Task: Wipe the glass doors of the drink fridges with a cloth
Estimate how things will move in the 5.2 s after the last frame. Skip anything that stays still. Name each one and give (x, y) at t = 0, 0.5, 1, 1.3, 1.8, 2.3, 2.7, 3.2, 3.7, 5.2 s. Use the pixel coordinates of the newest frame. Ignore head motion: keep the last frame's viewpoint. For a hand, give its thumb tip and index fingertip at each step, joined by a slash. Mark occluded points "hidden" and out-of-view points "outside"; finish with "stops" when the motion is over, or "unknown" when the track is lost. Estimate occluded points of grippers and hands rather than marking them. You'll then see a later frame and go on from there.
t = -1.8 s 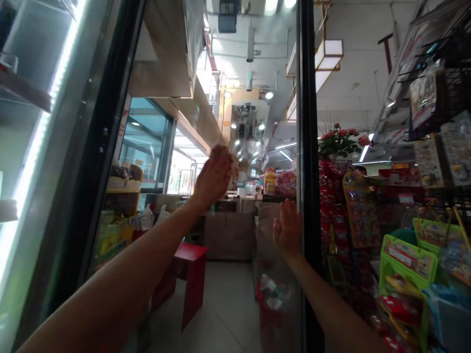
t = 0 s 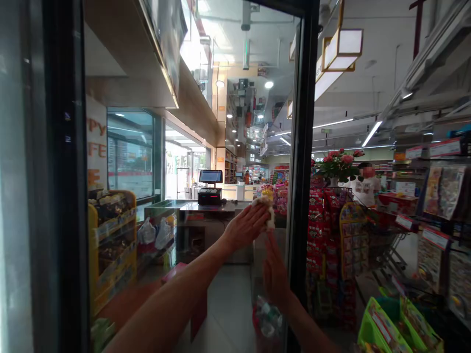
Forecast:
crumpled beige cloth: (264, 211) (285, 189) (288, 157) (192, 215) (195, 207) (209, 162) (195, 145) (238, 142) (235, 161) (283, 167)
black-framed glass fridge door: (191, 221) (204, 208) (195, 204) (191, 207) (185, 208) (187, 208) (188, 207) (187, 211) (188, 212) (191, 210)
left hand: (261, 235)/(270, 218) (220, 228)/(221, 205) (175, 190)/(163, 166) stops
right hand: (268, 259)/(269, 241) (276, 197)/(284, 181) (267, 174)/(274, 153) (204, 225)/(189, 212) (204, 223)/(192, 210) (218, 181)/(207, 166) (196, 165)/(187, 146) (230, 164)/(230, 145) (225, 184)/(227, 164) (262, 182)/(271, 166)

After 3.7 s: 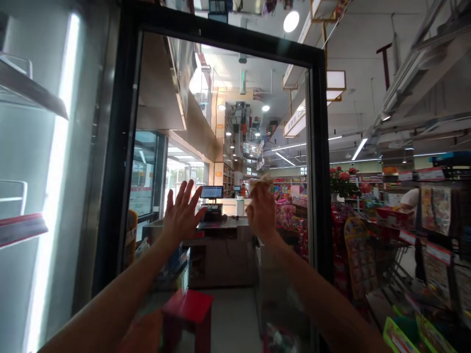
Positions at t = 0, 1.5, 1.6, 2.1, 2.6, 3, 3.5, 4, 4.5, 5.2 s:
crumpled beige cloth: (260, 186) (304, 192) (285, 199) (239, 260) (231, 230) (250, 192) (239, 184) (263, 166) (290, 194) (270, 187)
right hand: (252, 207)/(253, 189) (286, 206)/(292, 190) (279, 221)/(281, 204) (240, 281)/(232, 264) (229, 250)/(224, 233) (242, 212)/(242, 193) (233, 203)/(233, 187) (251, 188)/(252, 170) (282, 210)/(283, 193) (263, 210)/(260, 191)

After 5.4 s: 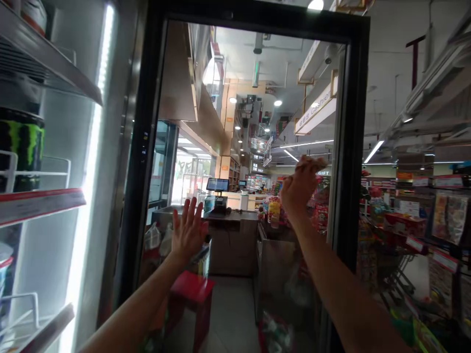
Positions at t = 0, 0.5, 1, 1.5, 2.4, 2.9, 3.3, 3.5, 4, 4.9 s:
crumpled beige cloth: (310, 168) (252, 195) (245, 209) (212, 212) (212, 161) (207, 148) (205, 162) (229, 191) (220, 227) (261, 171)
left hand: (204, 223)/(201, 203) (276, 216)/(269, 194) (251, 231)/(256, 216) (223, 236)/(225, 217) (233, 176)/(229, 160) (227, 160)/(224, 144) (222, 180)/(221, 163) (234, 211)/(240, 196) (223, 252)/(230, 236) (265, 192)/(273, 179)
right hand: (287, 181)/(297, 164) (287, 206)/(291, 186) (279, 206)/(285, 188) (278, 205)/(281, 188) (279, 205)/(281, 190) (280, 206)/(282, 189) (279, 205)/(281, 189) (279, 206)/(281, 190) (279, 205)/(281, 190) (289, 205)/(297, 190)

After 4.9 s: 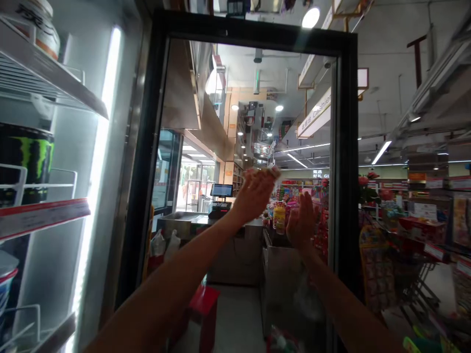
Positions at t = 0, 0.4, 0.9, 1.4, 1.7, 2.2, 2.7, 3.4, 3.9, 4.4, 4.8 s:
crumpled beige cloth: (262, 176) (249, 160) (235, 150) (190, 160) (256, 202) (244, 231) (250, 263) (169, 226) (208, 200) (258, 186) (275, 181)
left hand: (267, 199)/(275, 185) (263, 181)/(266, 165) (253, 164)/(251, 148) (214, 168)/(206, 153) (256, 221)/(265, 210) (239, 254)/(251, 245) (245, 283)/(260, 273) (189, 243)/(186, 225) (225, 222)/(226, 206) (265, 208)/(272, 193) (282, 204)/(290, 192)
right hand: (293, 212)/(301, 195) (301, 218)/(316, 203) (306, 220)/(317, 204) (288, 210)/(294, 194) (287, 210)/(289, 195) (289, 211)/(290, 195) (289, 210)/(290, 195) (289, 210)/(290, 195) (290, 211)/(290, 195) (297, 211)/(304, 194) (304, 214)/(318, 197)

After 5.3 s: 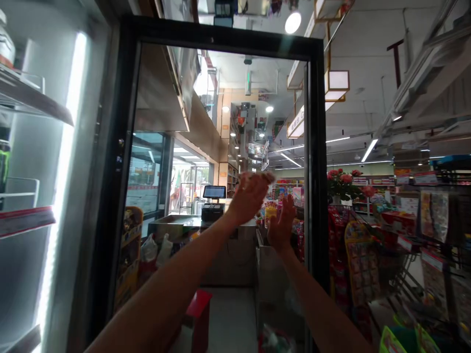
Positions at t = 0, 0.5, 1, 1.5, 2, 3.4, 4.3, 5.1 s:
crumpled beige cloth: (256, 181) (179, 170) (153, 184) (155, 185) (146, 195) (149, 197) (227, 279) (182, 250)
left hand: (263, 200)/(269, 186) (200, 175)/(191, 160) (178, 188)/(167, 175) (178, 196)/(171, 180) (170, 206)/(165, 188) (171, 211)/(168, 194) (224, 304)/(237, 292) (195, 271)/(201, 255)
right hand: (274, 216)/(285, 199) (268, 215)/(276, 197) (261, 217)/(259, 201) (256, 218)/(260, 200) (253, 218)/(261, 199) (258, 221)/(259, 205) (258, 223)/(261, 205) (259, 226)/(260, 206)

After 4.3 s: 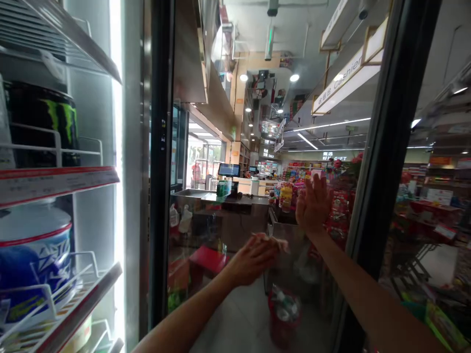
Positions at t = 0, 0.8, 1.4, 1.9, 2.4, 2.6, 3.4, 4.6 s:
crumpled beige cloth: (266, 244) (226, 216) (246, 157) (273, 149) (292, 140) (308, 193) (220, 167) (248, 239)
black-framed glass fridge door: (261, 211) (267, 207) (272, 207) (269, 206) (268, 204) (268, 206) (261, 207) hidden
left hand: (264, 263)/(277, 255) (237, 235)/(245, 221) (262, 175)/(262, 155) (289, 169)/(292, 150) (305, 166)/(310, 146) (301, 210)/(316, 204) (237, 182)/(234, 163) (248, 257)/(260, 249)
right hand: (300, 197)/(305, 179) (303, 200)/(308, 180) (319, 209)/(327, 190) (325, 207)/(337, 188) (329, 208)/(343, 188) (326, 207)/(338, 188) (312, 201)/(319, 184) unknown

